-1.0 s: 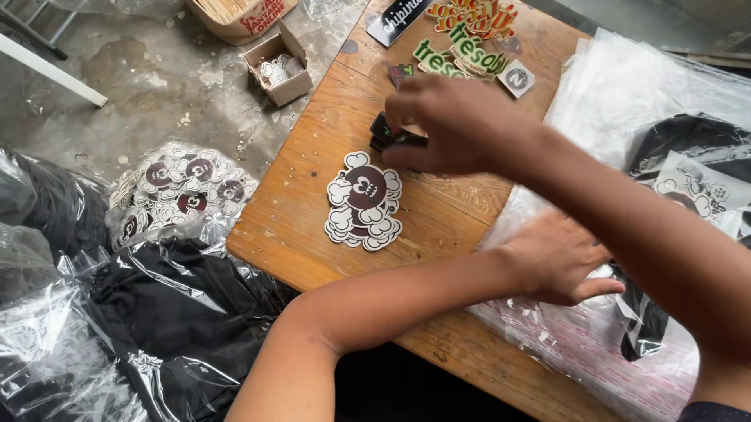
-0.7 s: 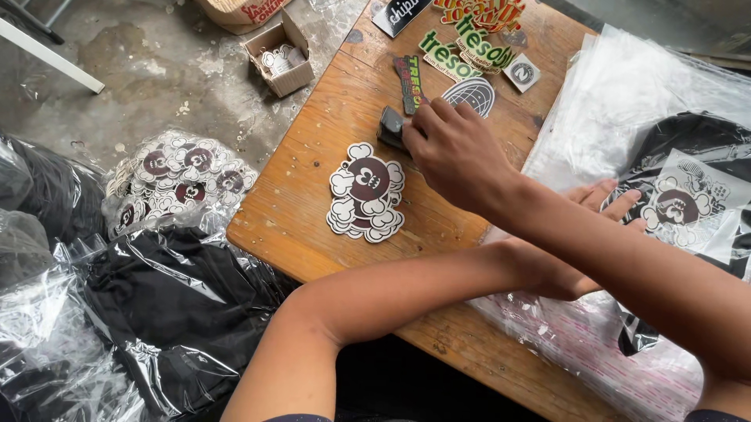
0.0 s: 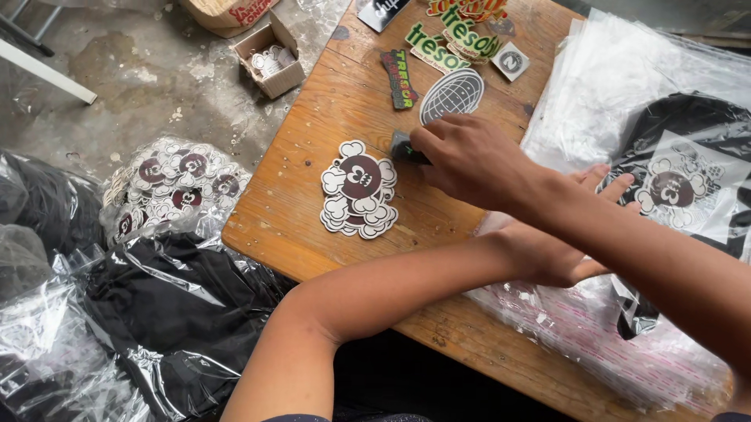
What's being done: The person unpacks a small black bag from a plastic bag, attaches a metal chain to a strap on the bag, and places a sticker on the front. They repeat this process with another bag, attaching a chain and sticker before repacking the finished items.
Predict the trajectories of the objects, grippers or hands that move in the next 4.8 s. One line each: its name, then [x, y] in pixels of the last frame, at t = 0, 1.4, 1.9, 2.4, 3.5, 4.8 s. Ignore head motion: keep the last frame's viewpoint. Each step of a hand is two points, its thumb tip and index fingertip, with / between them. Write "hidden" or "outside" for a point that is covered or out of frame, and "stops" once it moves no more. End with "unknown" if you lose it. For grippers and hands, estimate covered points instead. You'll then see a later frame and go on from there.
small black rectangular sticker: [407, 147] [713, 235] outside [689, 339] hidden hidden
clear plastic bag containing a black pouch: [651, 193] [651, 193] [661, 229] [691, 248] [675, 221] [667, 238]
left hand: [620, 261]/[639, 197] [618, 268]/[650, 212] [616, 342]/[645, 321] [692, 318]/[716, 328] [635, 328]/[721, 323] [510, 318]/[587, 311]
right hand: [427, 165]/[423, 148] [725, 250]/[711, 225] outside [682, 369]/[676, 334] [605, 313]/[640, 291] outside/[735, 377]

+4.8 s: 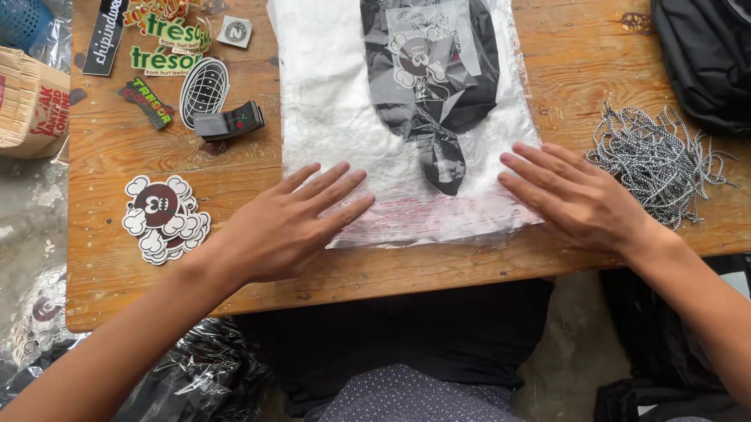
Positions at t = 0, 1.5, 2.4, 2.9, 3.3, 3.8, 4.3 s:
clear plastic bag containing a black pouch: [408, 100] [409, 73] [402, 64] [400, 61] [389, 59] stops
left hand: [326, 242]/[370, 198] [297, 63]/[314, 92] [313, 72]/[300, 80] [303, 70]/[294, 78] [298, 77]/[291, 76] [406, 136]/[384, 57] [398, 146]/[367, 70]
right hand: [526, 216]/[504, 176] [539, 47]/[519, 74] [512, 63]/[509, 62] [522, 37]/[521, 59] [455, 121]/[466, 51] [448, 124]/[455, 59] [439, 134]/[459, 57]

